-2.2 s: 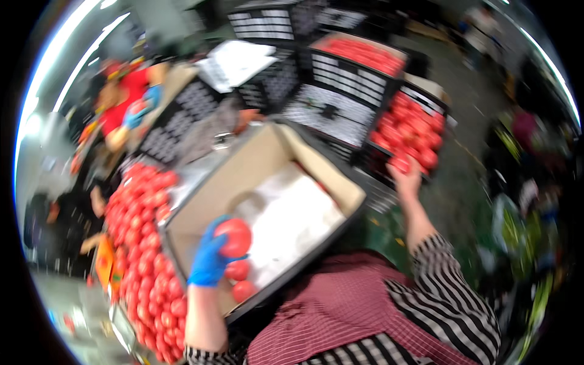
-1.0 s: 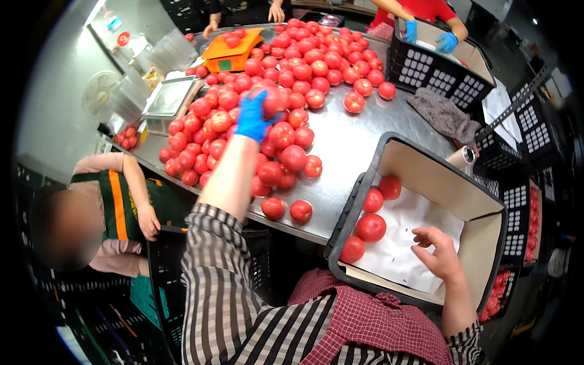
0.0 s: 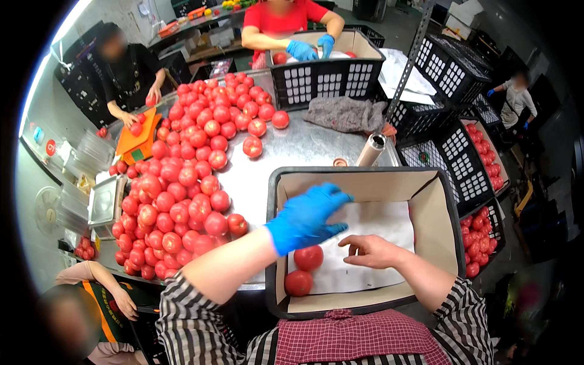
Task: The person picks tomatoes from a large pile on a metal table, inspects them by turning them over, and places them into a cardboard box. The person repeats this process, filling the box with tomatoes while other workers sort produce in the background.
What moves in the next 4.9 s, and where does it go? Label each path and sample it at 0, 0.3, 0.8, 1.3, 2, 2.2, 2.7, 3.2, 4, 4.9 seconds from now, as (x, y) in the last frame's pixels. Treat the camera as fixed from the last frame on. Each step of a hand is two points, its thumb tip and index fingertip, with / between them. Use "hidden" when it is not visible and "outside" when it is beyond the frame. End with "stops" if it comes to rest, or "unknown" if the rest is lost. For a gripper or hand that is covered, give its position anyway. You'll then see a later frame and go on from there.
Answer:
red tomato: (308, 208) (308, 208) (307, 208) (315, 210) (323, 208) (334, 208) (358, 232) (368, 218) (382, 210) (380, 208)
red tomato: (305, 227) (305, 227) (305, 227) (305, 227) (305, 227) (305, 227) (325, 231) (343, 233) (406, 214) (405, 206)
left hand: (343, 228)/(349, 199) (316, 224)/(312, 201) (304, 225)/(306, 197) (311, 219)/(316, 196) (327, 219)/(315, 198) (338, 218)/(326, 200) (366, 213)/(364, 216) (352, 189)/(369, 194) (387, 216)/(370, 177) (386, 222)/(370, 182)
right hand: (347, 262)/(343, 247) (336, 268)/(329, 250) (333, 287)/(323, 270) (339, 290)/(328, 274) (354, 287)/(342, 270) (371, 263)/(363, 244) (373, 243)/(369, 218) (350, 242)/(343, 233) (424, 196)/(392, 211) (429, 191)/(395, 207)

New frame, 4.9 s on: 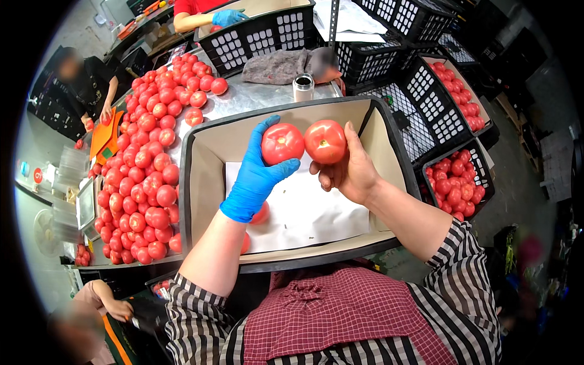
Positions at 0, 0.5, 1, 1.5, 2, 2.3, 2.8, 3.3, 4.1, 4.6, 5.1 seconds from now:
red tomato: (283, 145) (285, 145) (283, 143) (290, 153) (294, 164) (294, 161) (297, 192) (295, 193) (295, 191) (293, 186) (297, 172)
red tomato: (326, 141) (326, 139) (326, 138) (326, 130) (327, 138) (325, 134) (314, 155) (310, 157) (310, 157) (310, 155) (323, 143)
left hand: (297, 161)/(277, 120) (297, 165)/(275, 117) (299, 165)/(274, 115) (290, 151)/(287, 132) (276, 138)/(302, 152) (277, 141)/(302, 152) (294, 151)/(311, 160) (293, 154)/(306, 160) (296, 155)/(306, 155) (300, 158)/(303, 144) (289, 151)/(303, 147)
right hand: (354, 120)/(314, 144) (332, 134)/(315, 145) (317, 160)/(317, 137) (321, 143)/(325, 129) (333, 129)/(324, 130) (350, 120)/(325, 127) (317, 153)/(314, 132) (320, 152)/(311, 136) (321, 153)/(311, 137) (319, 151)/(311, 138) (319, 165)/(328, 123)

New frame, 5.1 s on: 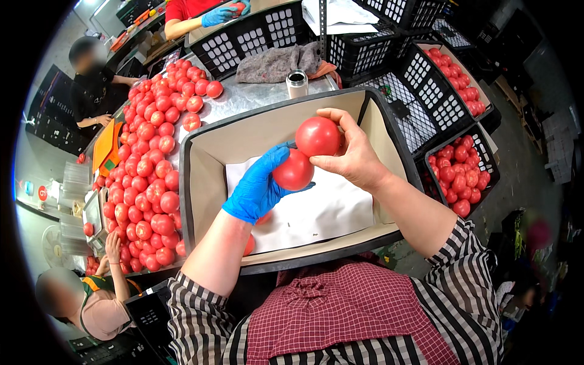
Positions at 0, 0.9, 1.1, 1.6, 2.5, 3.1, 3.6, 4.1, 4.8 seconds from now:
red tomato: (293, 170) (286, 147) (289, 152) (283, 153) (291, 181) (288, 185) (294, 183) (215, 140) (138, 197)
red tomato: (318, 138) (322, 134) (323, 140) (320, 144) (306, 149) (298, 140) (295, 136) (182, 110) (123, 184)
left hand: (282, 149)/(297, 143) (298, 161)/(286, 134) (298, 153)/(291, 143) (287, 148)/(285, 142) (278, 144)/(298, 151) (289, 154)/(300, 142) (280, 141)/(302, 147) (169, 121)/(203, 106) (117, 195)/(129, 180)
right hand: (313, 161)/(320, 117) (326, 133)/(325, 125) (324, 139)/(323, 128) (319, 141)/(316, 133) (325, 131)/(306, 128) (308, 146)/(304, 136) (315, 159)/(307, 117) (327, 158)/(320, 148) (256, 204)/(247, 191)

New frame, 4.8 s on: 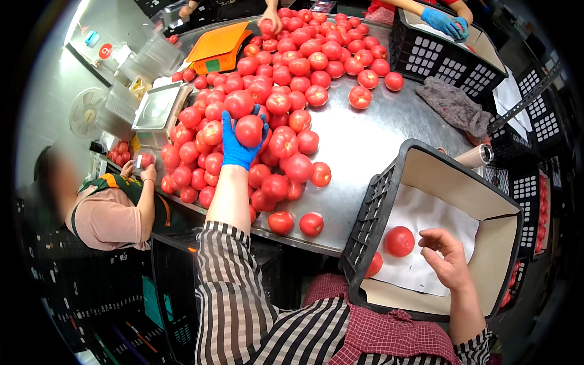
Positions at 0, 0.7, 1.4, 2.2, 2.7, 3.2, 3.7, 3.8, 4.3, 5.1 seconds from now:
red tomato: (250, 130) (409, 243) (417, 239) (414, 249) (414, 249) (414, 246) (413, 241) (413, 240) (414, 233) (233, 109)
red tomato: (239, 104) (440, 204) (462, 218) (457, 229) (455, 227) (460, 225) (456, 222) (455, 219) (460, 217) (449, 222)
left hand: (223, 113)/(248, 104) (431, 233)/(433, 185) (439, 220)/(439, 203) (440, 236)/(439, 213) (439, 234)/(439, 214) (437, 229)/(438, 209) (435, 222)/(436, 202) (435, 219)/(436, 200) (431, 202)/(439, 197) (237, 102)/(232, 97)
right hand: (425, 252)/(424, 236) (479, 234)/(443, 202) (443, 243)/(472, 187) (465, 219)/(462, 204) (462, 224)/(459, 204) (460, 239)/(466, 202) (449, 235)/(467, 191) (443, 235)/(468, 189) (441, 232)/(478, 190) (454, 228)/(453, 193)

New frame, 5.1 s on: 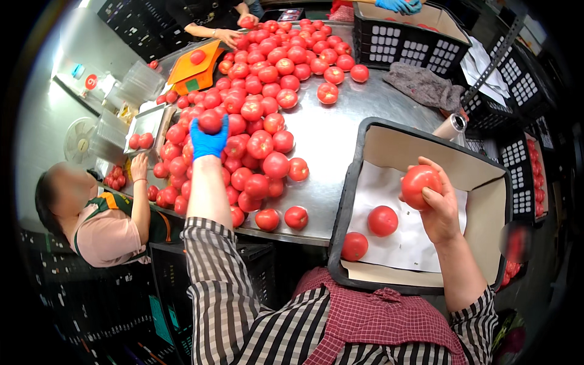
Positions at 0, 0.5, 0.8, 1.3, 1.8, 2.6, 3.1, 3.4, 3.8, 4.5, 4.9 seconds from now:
red tomato: (422, 187) (462, 174) (529, 228) (498, 269) (492, 265) hidden hidden hidden hidden hidden hidden
red tomato: (382, 221) (382, 221) (382, 221) (382, 221) (362, 210) (426, 208) (401, 177) (395, 167) (386, 174) (400, 206) (404, 223)
red tomato: (354, 245) (354, 245) (354, 245) (354, 245) (354, 245) (354, 245) (348, 246) (382, 228) (443, 202) (448, 197) (441, 198)
left hand: (213, 114)/(209, 110) (237, 87)/(255, 79) (374, 173)/(380, 163) (398, 245)/(406, 220) (358, 220)/(360, 190) (429, 214)/(422, 189) (380, 147)/(404, 152) (376, 148)/(399, 149) (363, 144)/(389, 154) (398, 170)/(408, 181) (411, 189)/(414, 192)
right hand: (426, 190)/(421, 159) (462, 196)/(458, 144) (524, 238)/(536, 207) (504, 264)/(500, 268) (490, 265)/(500, 263) (473, 225)/(475, 205) (357, 254)/(338, 239) (384, 245)/(377, 215) (458, 202)/(434, 187) (470, 181)/(436, 190) (468, 182)/(430, 190)

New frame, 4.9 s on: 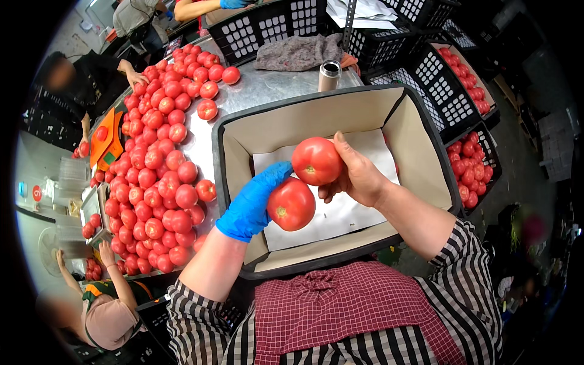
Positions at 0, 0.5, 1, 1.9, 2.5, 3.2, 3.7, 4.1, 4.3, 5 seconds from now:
red tomato: (291, 203) (292, 211) (293, 209) (299, 215) (297, 215) (295, 218) (302, 219) (215, 178) (172, 179) (141, 206)
red tomato: (317, 162) (311, 162) (308, 160) (312, 163) (310, 164) (309, 167) (312, 173) (198, 138) (158, 157) hidden
left hand: (282, 167)/(297, 166) (289, 168)/(305, 170) (282, 162)/(300, 168) (302, 176)/(310, 169) (298, 172)/(308, 167) (295, 171)/(307, 168) (296, 171)/(322, 165) (179, 152)/(213, 133) (148, 169)/(165, 153) (125, 198)/(133, 195)
right hand: (343, 129)/(309, 157) (335, 139)/(309, 169) (313, 185)/(311, 133) (318, 167)/(309, 139) (318, 178)/(307, 136) (314, 191)/(305, 137) (360, 137)/(320, 123) (339, 146)/(316, 152) (329, 158)/(313, 168) (327, 189)/(324, 183)

